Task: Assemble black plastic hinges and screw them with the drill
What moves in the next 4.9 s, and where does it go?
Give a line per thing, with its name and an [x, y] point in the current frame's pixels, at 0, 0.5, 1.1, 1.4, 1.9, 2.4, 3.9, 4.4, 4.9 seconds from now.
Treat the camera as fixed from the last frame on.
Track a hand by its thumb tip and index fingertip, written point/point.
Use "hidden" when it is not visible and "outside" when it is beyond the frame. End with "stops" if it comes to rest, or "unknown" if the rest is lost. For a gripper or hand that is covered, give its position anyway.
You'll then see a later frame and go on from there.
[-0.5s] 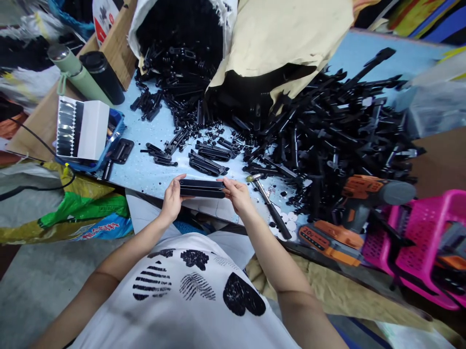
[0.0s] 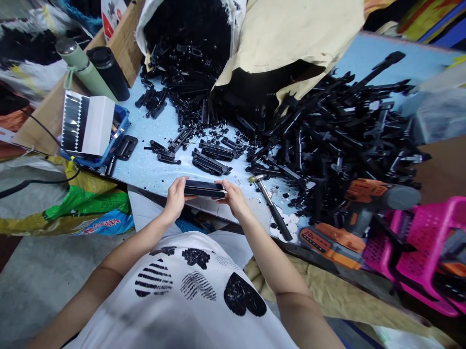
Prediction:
left hand: [185, 178]/[190, 179] [184, 178]/[189, 182] [195, 195]/[192, 179] [193, 200]/[193, 183] stops
right hand: [223, 179]/[215, 183] [213, 179]/[216, 191] [219, 197]/[225, 183] [220, 199]/[226, 179] [220, 201]/[227, 180] [220, 201]/[223, 178] unknown

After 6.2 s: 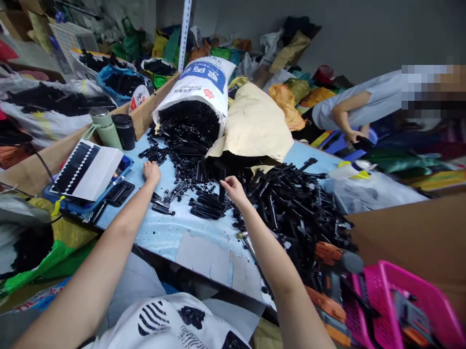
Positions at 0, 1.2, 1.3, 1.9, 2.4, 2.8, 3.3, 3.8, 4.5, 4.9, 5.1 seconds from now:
wide black plastic hinge channel: [222, 190] [211, 263] [212, 261] [209, 257] [206, 252] [198, 261] [199, 253] [194, 250] [202, 249] stops
short black plastic hinge link: hidden [198, 253] [199, 254] [193, 241] hidden hidden hidden hidden [190, 258] stops
long black plastic hinge arm: hidden hidden hidden hidden hidden [239, 253] [220, 283] [226, 274] [227, 273] [231, 275] [231, 275]
left hand: [161, 163]/[158, 163] [197, 261]/[202, 248] [201, 263]/[206, 249] [196, 246]/[199, 233] [197, 250]/[207, 244] [219, 253]/[215, 245] [210, 257]/[213, 250] [213, 274]/[214, 255] [221, 190]/[221, 187] [216, 186]/[217, 185] [215, 185]/[217, 184]
right hand: [221, 182]/[224, 180] [205, 264]/[204, 241] [205, 267]/[206, 245] [213, 240]/[211, 225] [276, 209]/[279, 211] [235, 256]/[226, 248] [225, 283]/[222, 273] [223, 276]/[226, 270] [226, 275]/[226, 266] [238, 229]/[236, 225] [243, 205]/[240, 206]

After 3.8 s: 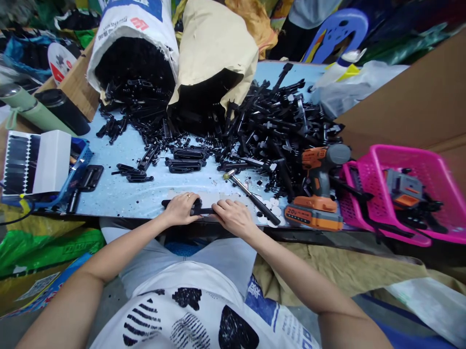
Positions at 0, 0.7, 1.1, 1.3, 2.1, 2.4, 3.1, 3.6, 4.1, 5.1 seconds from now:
wide black plastic hinge channel: [181, 204] [190, 201] [190, 201] [190, 201] [191, 201] [189, 200] [185, 201] [187, 199] [188, 202] [205, 246]
long black plastic hinge arm: [211, 210] [215, 210] [219, 210] [219, 210] [219, 210] [219, 210] [219, 210] [219, 210] [219, 210] [219, 253]
left hand: [202, 217]/[200, 201] [192, 139]/[192, 137] [188, 139]/[190, 139] [186, 137]/[188, 135] [163, 197]/[171, 199] [166, 197]/[172, 200] [166, 192]/[172, 194] [173, 199]/[173, 193] [179, 211]/[177, 214] [190, 267]/[206, 225]
right hand: [211, 214]/[215, 209] [216, 214]/[217, 207] [217, 169]/[215, 167] [220, 146]/[218, 148] [210, 199]/[207, 199] [207, 202]/[205, 203] [180, 199]/[174, 196] [178, 203]/[172, 194] [177, 208]/[173, 195] [210, 209]/[199, 196]

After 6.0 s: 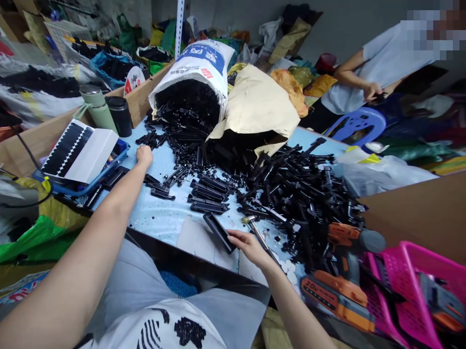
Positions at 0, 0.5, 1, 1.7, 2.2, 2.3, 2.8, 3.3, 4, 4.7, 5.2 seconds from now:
wide black plastic hinge channel: [219, 233] [220, 236] [217, 235] [214, 237] [211, 241] [207, 243] [197, 234] [199, 237] [195, 233] [193, 234] [209, 233]
short black plastic hinge link: hidden [183, 226] [200, 227] [208, 231] [201, 228] hidden hidden hidden hidden hidden [197, 242]
long black plastic hinge arm: hidden hidden hidden hidden hidden hidden [268, 197] [224, 262] [223, 257] [222, 251] [232, 251]
left hand: [157, 147]/[151, 154] [178, 230]/[176, 225] [199, 229]/[203, 219] [204, 234]/[211, 219] [199, 228]/[202, 214] [201, 234]/[207, 217] [217, 244]/[219, 223] [219, 253]/[220, 231] [212, 265]/[213, 239] [213, 253]/[211, 234] [210, 213]/[213, 204]
right hand: [232, 234]/[226, 229] [217, 237]/[224, 217] [216, 236]/[214, 222] [207, 239]/[211, 218] [211, 227]/[209, 212] [236, 206]/[236, 198] [259, 200]/[261, 208] [222, 264]/[227, 259] [217, 261]/[224, 257] [221, 253]/[226, 248] [226, 252]/[232, 247]

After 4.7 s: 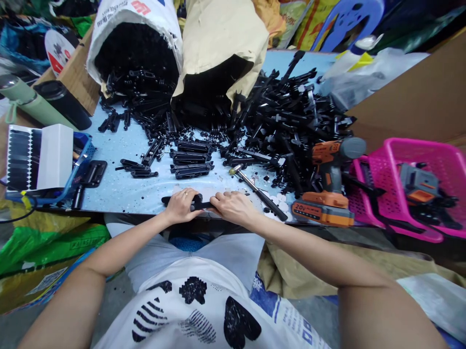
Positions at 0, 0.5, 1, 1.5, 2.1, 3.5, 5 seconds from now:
wide black plastic hinge channel: [181, 201] [196, 195] [196, 195] [196, 195] [198, 196] [208, 273] hidden
short black plastic hinge link: hidden [186, 206] [186, 206] [186, 202] [189, 206] [197, 264] hidden
long black plastic hinge arm: [210, 206] [221, 203] [226, 201] [226, 201] [226, 201] [233, 275] hidden
left hand: [204, 210]/[199, 196] [192, 176]/[194, 167] unknown
right hand: [210, 208]/[216, 203] [217, 206]/[223, 200] [210, 138]/[208, 138] [205, 134]/[203, 130] [218, 192]/[214, 195] [243, 282]/[237, 254] [210, 188]/[211, 176]

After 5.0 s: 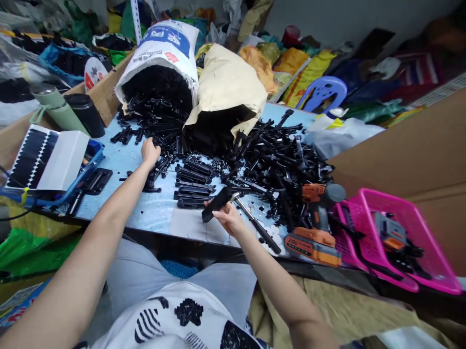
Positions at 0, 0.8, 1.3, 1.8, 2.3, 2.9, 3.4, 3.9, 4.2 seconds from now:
wide black plastic hinge channel: [217, 204] [207, 228] [212, 224] [203, 214] [202, 227] [192, 224] [190, 221] [187, 223] [184, 224]
right hand: [212, 211]/[213, 200] [208, 216]/[203, 203] [207, 225]/[202, 208] [200, 220]/[198, 202] unknown

